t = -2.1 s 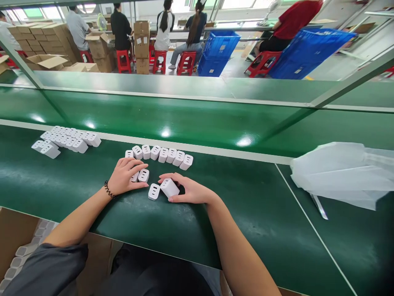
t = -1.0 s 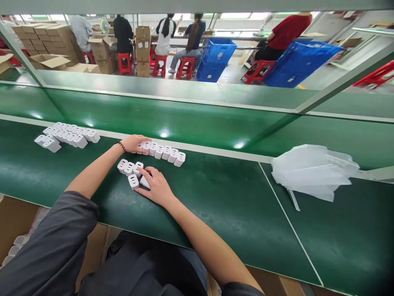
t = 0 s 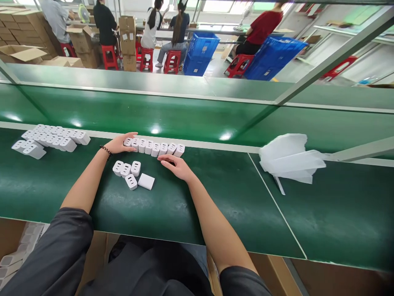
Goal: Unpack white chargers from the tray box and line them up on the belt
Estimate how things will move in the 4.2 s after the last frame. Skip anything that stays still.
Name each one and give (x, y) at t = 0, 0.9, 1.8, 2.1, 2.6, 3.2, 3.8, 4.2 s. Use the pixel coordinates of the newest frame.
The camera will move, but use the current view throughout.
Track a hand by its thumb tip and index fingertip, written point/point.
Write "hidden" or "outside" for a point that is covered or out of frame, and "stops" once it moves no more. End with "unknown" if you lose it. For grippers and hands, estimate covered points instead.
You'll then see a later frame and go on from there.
white charger: (147, 181) (145, 184) (153, 182) (148, 182) (155, 172) (148, 165) (149, 174) (147, 158)
white charger: (131, 182) (131, 181) (137, 181) (136, 181) (146, 172) (139, 172) (140, 169) (139, 156)
white charger: (135, 169) (135, 169) (136, 165) (137, 164) (134, 170) (131, 171) (130, 170) (130, 155)
left hand: (136, 150)/(137, 134) (133, 191)/(129, 173) (142, 181)/(145, 173) (138, 172)/(141, 157) (137, 178)/(139, 161) (139, 179)/(139, 162) (137, 177)/(139, 162) (134, 166)/(133, 148)
right hand: (162, 161)/(159, 158) (149, 191)/(140, 177) (152, 190)/(142, 174) (138, 187)/(136, 173) (149, 177)/(147, 169) (139, 167)/(139, 156) (145, 183)/(140, 160) (148, 170)/(148, 154)

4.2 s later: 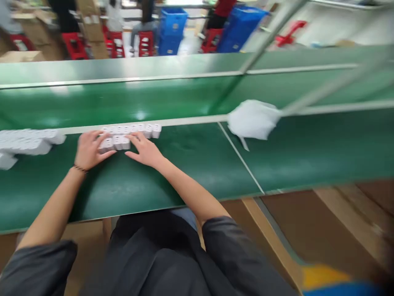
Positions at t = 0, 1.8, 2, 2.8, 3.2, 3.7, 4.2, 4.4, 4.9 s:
row of white chargers: hidden (233, 243) (235, 240) (280, 231) (157, 163) (140, 158) (140, 157) stops
right hand: (128, 153)/(125, 138) (227, 232)/(244, 252) (233, 232)/(245, 249) unknown

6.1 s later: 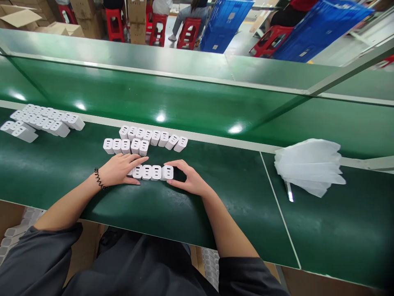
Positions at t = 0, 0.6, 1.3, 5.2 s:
row of white chargers: (147, 172) (154, 170) (178, 156) (175, 152)
left hand: (140, 182)/(146, 158) (154, 179)/(156, 161) (178, 165)/(182, 145) (214, 273)/(247, 267)
right hand: (168, 180)/(165, 165) (163, 179)/(161, 163) (185, 167)/(191, 145) (237, 293)/(202, 223)

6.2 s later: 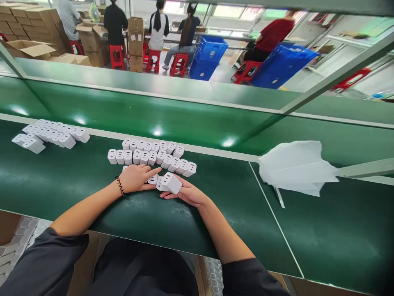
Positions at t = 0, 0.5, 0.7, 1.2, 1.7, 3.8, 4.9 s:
left hand: (156, 186)/(159, 170) (162, 187)/(161, 166) (165, 190)/(164, 173) (164, 185)/(162, 169) (155, 191)/(160, 168) (205, 243)/(238, 252) unknown
right hand: (170, 186)/(162, 176) (174, 179)/(167, 178) (172, 181)/(163, 177) (175, 187)/(171, 175) (169, 188)/(166, 179) outside (228, 261)/(244, 287)

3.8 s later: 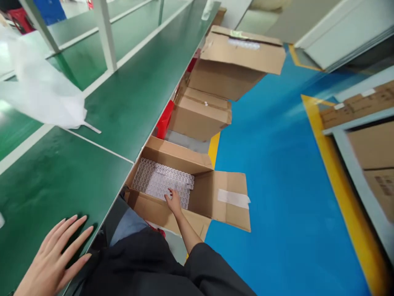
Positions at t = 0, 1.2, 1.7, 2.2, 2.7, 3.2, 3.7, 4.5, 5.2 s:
row of white chargers: hidden (169, 172) (167, 180) (107, 234) outside outside outside outside outside
right hand: (165, 189)/(167, 188) (161, 171)/(174, 170) (169, 172)/(161, 169) (112, 215)/(89, 218) outside outside outside outside outside

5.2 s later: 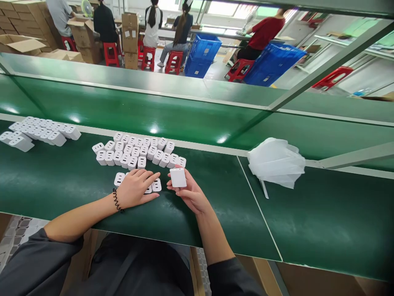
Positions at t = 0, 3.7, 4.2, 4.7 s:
row of white chargers: (140, 182) hidden hidden (177, 203)
row of white chargers: hidden outside (229, 277) outside
right hand: (175, 191)/(175, 166) (231, 292)/outside (246, 278)/(238, 273) unknown

